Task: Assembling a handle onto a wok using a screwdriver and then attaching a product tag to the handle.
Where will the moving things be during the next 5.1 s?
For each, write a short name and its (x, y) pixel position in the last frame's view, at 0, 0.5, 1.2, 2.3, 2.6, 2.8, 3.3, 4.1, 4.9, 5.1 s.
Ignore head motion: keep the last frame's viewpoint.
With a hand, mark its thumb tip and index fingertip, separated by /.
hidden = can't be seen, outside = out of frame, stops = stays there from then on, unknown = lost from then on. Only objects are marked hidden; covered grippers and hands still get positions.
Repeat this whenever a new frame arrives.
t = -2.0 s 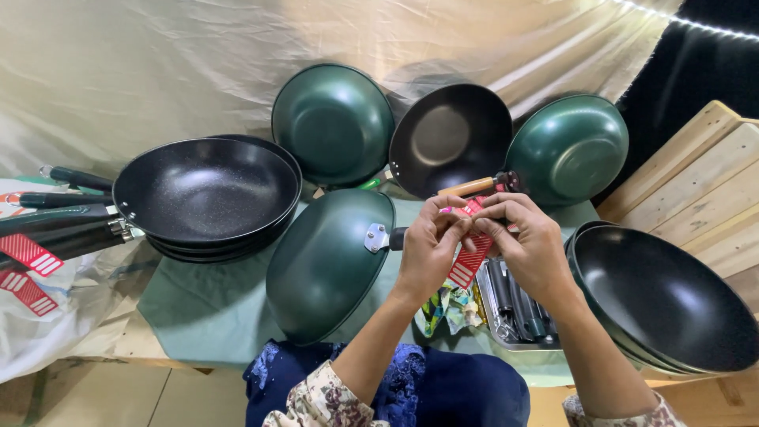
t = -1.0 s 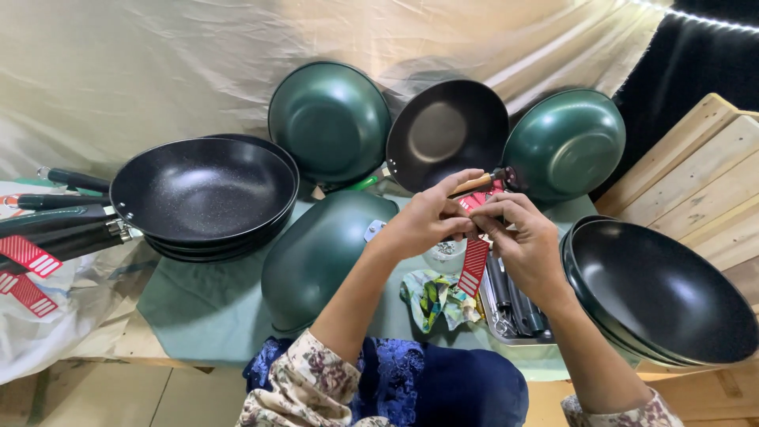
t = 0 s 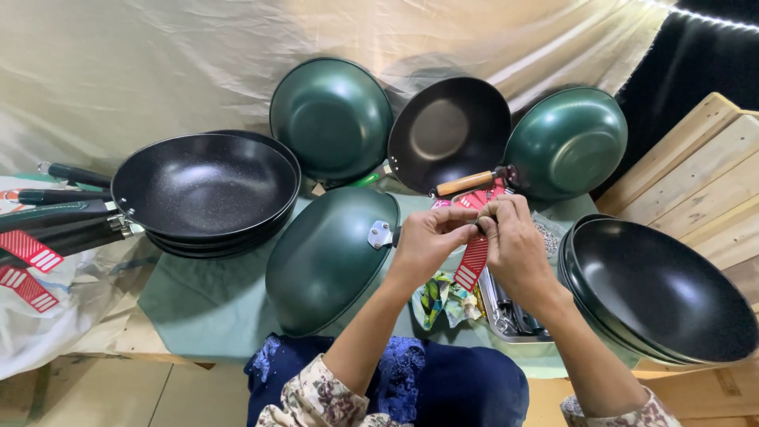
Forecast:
left hand: (475, 230)/(477, 207) (468, 224)/(472, 217) (463, 221)/(467, 215) (463, 221)/(468, 218) (464, 221)/(468, 219) (464, 222)/(468, 221) (458, 219)/(465, 227) (464, 225)/(469, 223) stops
right hand: (484, 215)/(484, 216) (477, 216)/(475, 214) (466, 210)/(456, 209) (475, 216)/(469, 196) (476, 217)/(466, 201) (478, 218)/(463, 201) (464, 226)/(439, 212) (474, 218)/(468, 184) (473, 232)/(475, 220) (473, 227)/(474, 220)

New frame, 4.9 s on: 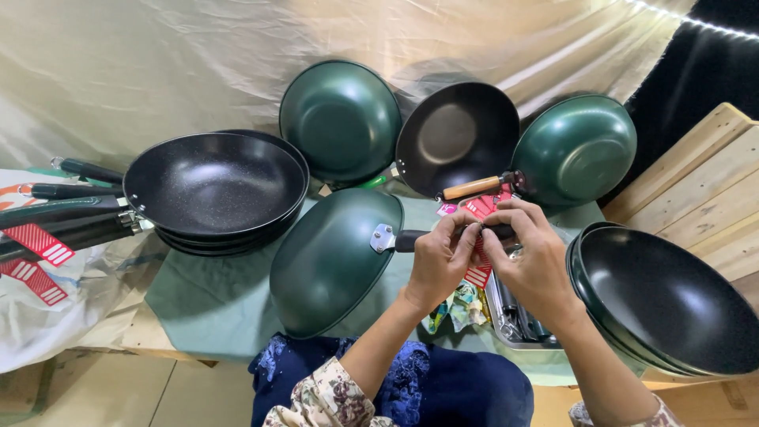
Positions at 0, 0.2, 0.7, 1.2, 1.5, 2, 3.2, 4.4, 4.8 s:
red striped product tag: (478, 267) (479, 267) (476, 263) (472, 265) (472, 266) (473, 268) (469, 272) (479, 260) (505, 253)
left hand: (475, 226)/(479, 224) (473, 224)/(478, 222) (473, 230)/(477, 228) (471, 234)/(472, 233) (471, 232)/(471, 233) (473, 235)/(473, 235) (467, 240)/(469, 238) (458, 229)/(459, 219) (438, 248)/(434, 217)
right hand: (483, 233)/(485, 220) (482, 228)/(483, 220) (488, 226)/(489, 223) (482, 231)/(483, 226) (481, 232)/(483, 226) (482, 233)/(485, 227) (479, 235)/(478, 226) (492, 220)/(498, 206) (515, 217)/(537, 199)

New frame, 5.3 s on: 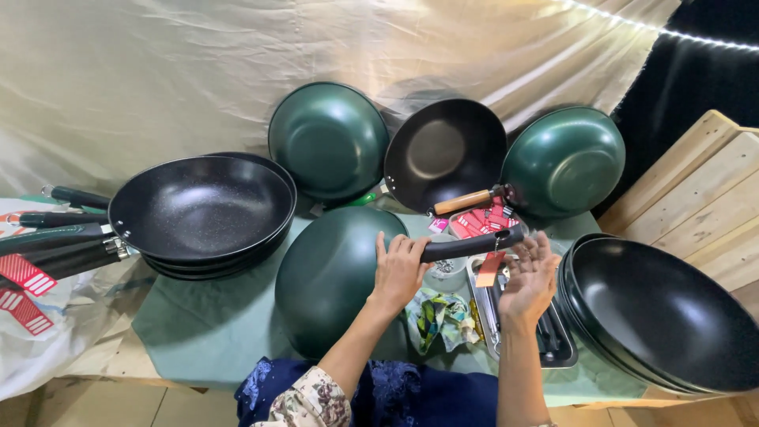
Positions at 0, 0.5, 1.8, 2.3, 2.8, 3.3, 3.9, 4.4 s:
green wok with black handle: (339, 278) (341, 277) (346, 271) (350, 254) (375, 251) (397, 305) (374, 273) (359, 281)
red striped product tag: (489, 268) (488, 259) (530, 249) (524, 236) (529, 219) (462, 190) (335, 183) (271, 213)
green patterned wiping cloth: (441, 320) (442, 320) (512, 231) (485, 244) (484, 229) (468, 211) (463, 224) (373, 208)
left hand: (429, 262)/(427, 239) (427, 258)/(423, 236) (448, 290)/(451, 264) (443, 280)/(439, 261) (441, 243)/(436, 219) (427, 258)/(434, 220) (373, 223)/(365, 203) (330, 219)/(322, 200)
right hand: (555, 256)/(537, 234) (424, 338)/(423, 300) (476, 286)/(470, 276) (500, 315)/(494, 302) (510, 301)/(504, 286) (510, 275)/(505, 259) (481, 232)/(478, 215) (394, 212)/(402, 197)

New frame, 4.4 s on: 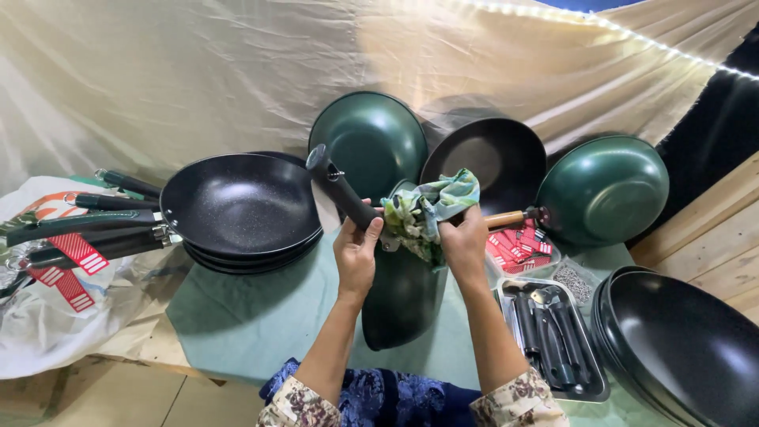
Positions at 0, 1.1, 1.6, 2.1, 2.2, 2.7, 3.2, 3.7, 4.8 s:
green wok with black handle: (403, 282) (410, 266) (420, 263) (418, 272) (417, 268) (422, 266) (419, 258) (411, 272) (418, 266)
red striped product tag: (325, 208) (324, 212) (308, 208) (327, 201) (317, 186) (327, 202) (314, 205) (311, 220) (296, 241)
green patterned wiping cloth: (427, 211) (369, 194) (359, 188) (379, 201) (379, 198) (367, 193) (353, 184) (372, 212) (342, 217)
left hand: (380, 219)/(373, 200) (382, 241)/(371, 210) (380, 243)/(379, 224) (385, 234)/(392, 238) (384, 233)/(391, 239) (384, 231)/(388, 240) (381, 236)/(382, 247) (384, 240)/(384, 256) (383, 243)/(383, 240)
right hand: (439, 218)/(448, 205) (368, 226)/(377, 187) (357, 221)/(362, 186) (376, 205)/(376, 205) (378, 206)/(376, 196) (370, 225)/(362, 193) (351, 217)/(355, 180) (363, 213)/(358, 207) (346, 245)/(336, 217)

